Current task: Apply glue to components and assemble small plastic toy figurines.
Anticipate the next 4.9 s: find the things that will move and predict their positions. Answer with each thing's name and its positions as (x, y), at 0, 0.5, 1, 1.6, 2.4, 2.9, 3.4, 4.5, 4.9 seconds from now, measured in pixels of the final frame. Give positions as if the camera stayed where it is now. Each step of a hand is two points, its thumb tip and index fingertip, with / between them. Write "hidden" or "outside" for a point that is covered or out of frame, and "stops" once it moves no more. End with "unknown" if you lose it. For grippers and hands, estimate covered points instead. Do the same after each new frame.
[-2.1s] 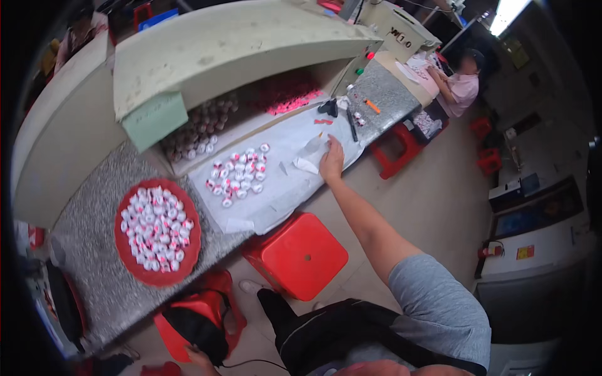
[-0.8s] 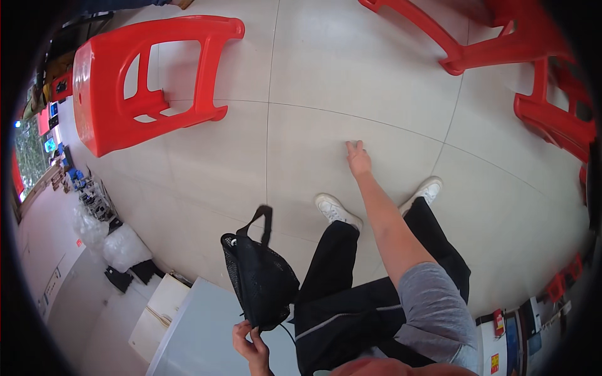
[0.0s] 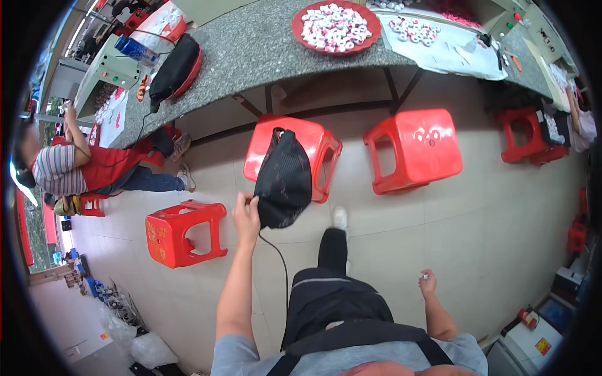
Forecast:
black waist bag: (283, 181) (270, 159) (291, 142) stops
white and pink toy head: (424, 276) (473, 232) (452, 14) (460, 48) (448, 54) (443, 43) stops
crumpled white tissue: (464, 55) (464, 55) (464, 55) (464, 55) (448, 49) (460, 48) stops
left hand: (255, 199)/(252, 199) (264, 166)/(257, 163) (434, 41)/(435, 44) (451, 59)/(451, 56) (445, 65)/(442, 57) (442, 50)/(439, 45) stops
right hand: (421, 278)/(421, 273) (462, 246)/(463, 241) (449, 39)/(452, 28) (454, 59)/(456, 53) (454, 61)/(453, 52) (461, 50)/(460, 45) (448, 51)/(445, 48) (443, 56)/(441, 47) (442, 55)/(445, 44)

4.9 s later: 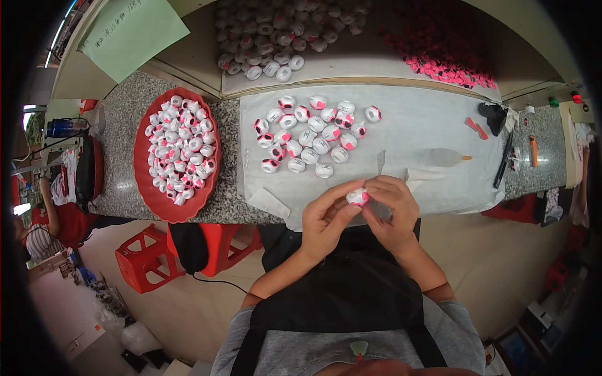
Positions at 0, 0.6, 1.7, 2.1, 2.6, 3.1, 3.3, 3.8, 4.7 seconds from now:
white and pink toy head: (357, 197) (356, 199) (357, 198) (351, 194) (338, 180) (304, 176) (296, 179) (289, 136) hidden
glue bottle with orange nozzle: (445, 158) (445, 158) (445, 158) (445, 158) (445, 158) (445, 158) (445, 158) (445, 158) (458, 169)
left hand: (354, 206)/(359, 181) (350, 205)/(356, 184) (356, 208)/(359, 184) (353, 206)/(352, 181) (332, 188)/(340, 167) (294, 182)/(306, 159) (294, 181)/(301, 169) (303, 132)/(299, 109) (338, 22)/(341, 11)
right hand: (362, 200)/(372, 187) (360, 212)/(367, 191) (363, 207)/(366, 186) (407, 226)/(412, 196) (506, 369)/(526, 358) unknown

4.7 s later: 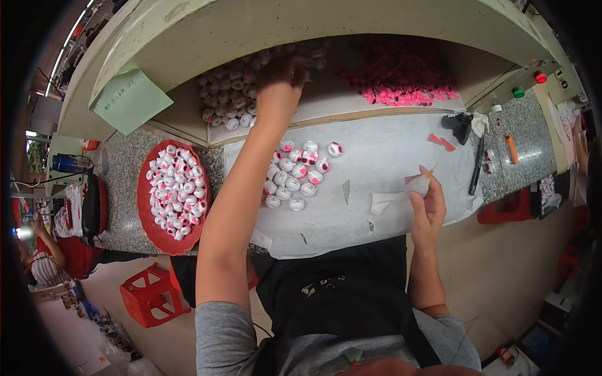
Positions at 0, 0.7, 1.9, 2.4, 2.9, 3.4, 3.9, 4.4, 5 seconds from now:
glue bottle with orange nozzle: (420, 184) (356, 206) (334, 234) (333, 236) (334, 237) (332, 237) (327, 241) (344, 203) (359, 87)
white and pink toy head: hidden (309, 205) (320, 208) (322, 211) (323, 211) (324, 212) (329, 216) (295, 204) (292, 205)
left hand: (297, 70)/(299, 58) (299, 204)/(309, 191) (324, 221)/(315, 195) (327, 222)/(319, 198) unknown
right hand: (414, 193)/(425, 171) (392, 206)/(392, 190) (354, 261)/(388, 231) (353, 262)/(383, 236) (354, 260)/(386, 237) (355, 263)/(387, 238) (351, 267)/(381, 242) (375, 212)/(400, 196) (365, 93)/(376, 87)

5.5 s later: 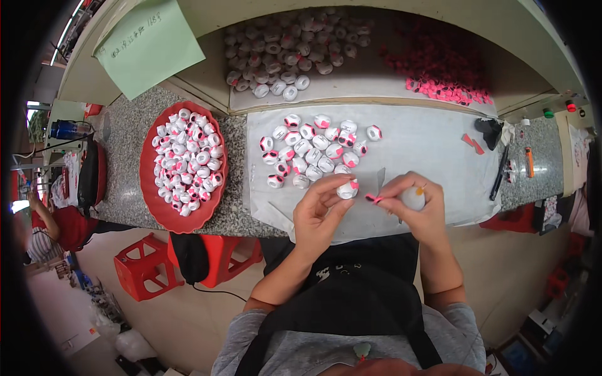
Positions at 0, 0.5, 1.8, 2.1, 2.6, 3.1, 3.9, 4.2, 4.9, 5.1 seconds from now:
glue bottle with orange nozzle: (413, 197) (400, 208) (394, 209) (393, 209) (388, 210) (464, 166) (456, 164) stops
white and pink toy head: (347, 189) (358, 203) (363, 210) (363, 209) (357, 211) hidden hidden hidden hidden hidden
tiny pink toy sunglasses: (373, 198) (366, 202) (368, 205) (367, 205) (362, 207) hidden hidden hidden hidden hidden
red scalloped bowl of toy heads: (183, 166) (183, 166) (183, 166) (183, 166) (183, 166) (190, 164) (227, 279) (273, 266) (292, 242) (291, 242)
bunch of toy heads with sunglasses: (314, 149) (314, 149) (314, 149) (314, 149) (314, 149) (314, 149) (307, 154) (297, 173) (258, 195) (254, 218)
left hand: (350, 202)/(347, 178) (359, 215)/(361, 196) (357, 220)/(360, 198) (357, 221)/(360, 199) (357, 222)/(355, 205) (146, 197)/(121, 193) (191, 309)/(178, 291) (230, 287)/(223, 269) (243, 250)/(236, 231) (242, 250)/(236, 230)
right hand: (382, 201)/(386, 195) (372, 210)/(378, 206) (367, 221)/(367, 203) (367, 218)/(365, 199) (367, 222)/(367, 202) (458, 167)/(461, 149) (326, 122)/(322, 108) (309, 156)/(299, 141) (252, 176)/(242, 159) (255, 221)/(238, 205)

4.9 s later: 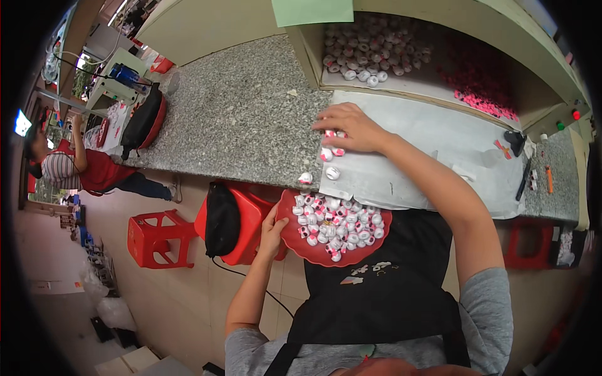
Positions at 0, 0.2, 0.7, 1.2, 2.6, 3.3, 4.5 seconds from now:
red scalloped bowl of toy heads: (335, 224) (333, 224) (320, 229) (249, 209) (259, 121) stops
bunch of toy heads with sunglasses: (331, 152) (323, 171) (317, 214) hidden hidden hidden hidden
pile of white toy heads: (373, 49) (373, 49) (373, 49) (373, 49) (370, 60) (373, 61) (380, 55)
left hand: (287, 220)/(285, 201) (285, 220)/(283, 202) (273, 237)/(269, 220) (210, 244)/(204, 226) (385, 32)/(380, 19) (389, 55)/(373, 37) (445, 92)/(443, 64)
right hand: (327, 137)/(320, 123) (320, 177)/(308, 160) (316, 264)/(304, 256) (395, 222)/(392, 218) (449, 135)/(454, 113) (391, 52)/(395, 50) (452, 90)/(465, 76)

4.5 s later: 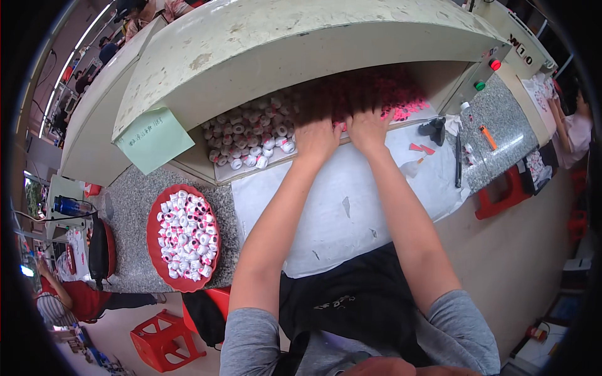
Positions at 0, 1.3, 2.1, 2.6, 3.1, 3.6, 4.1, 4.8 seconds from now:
glue bottle with orange nozzle: (410, 168) (413, 169) (396, 202) (380, 235) stops
white and pink toy head: hidden hidden (330, 211) (332, 219) (333, 221) stops
left hand: (340, 124)/(327, 96) (306, 116)/(303, 104) (333, 220)/(325, 200) (334, 230)/(325, 208) unknown
right hand: (349, 115)/(357, 93) (422, 178)/(431, 162) (396, 209)/(396, 188) (371, 255)/(395, 226) unknown

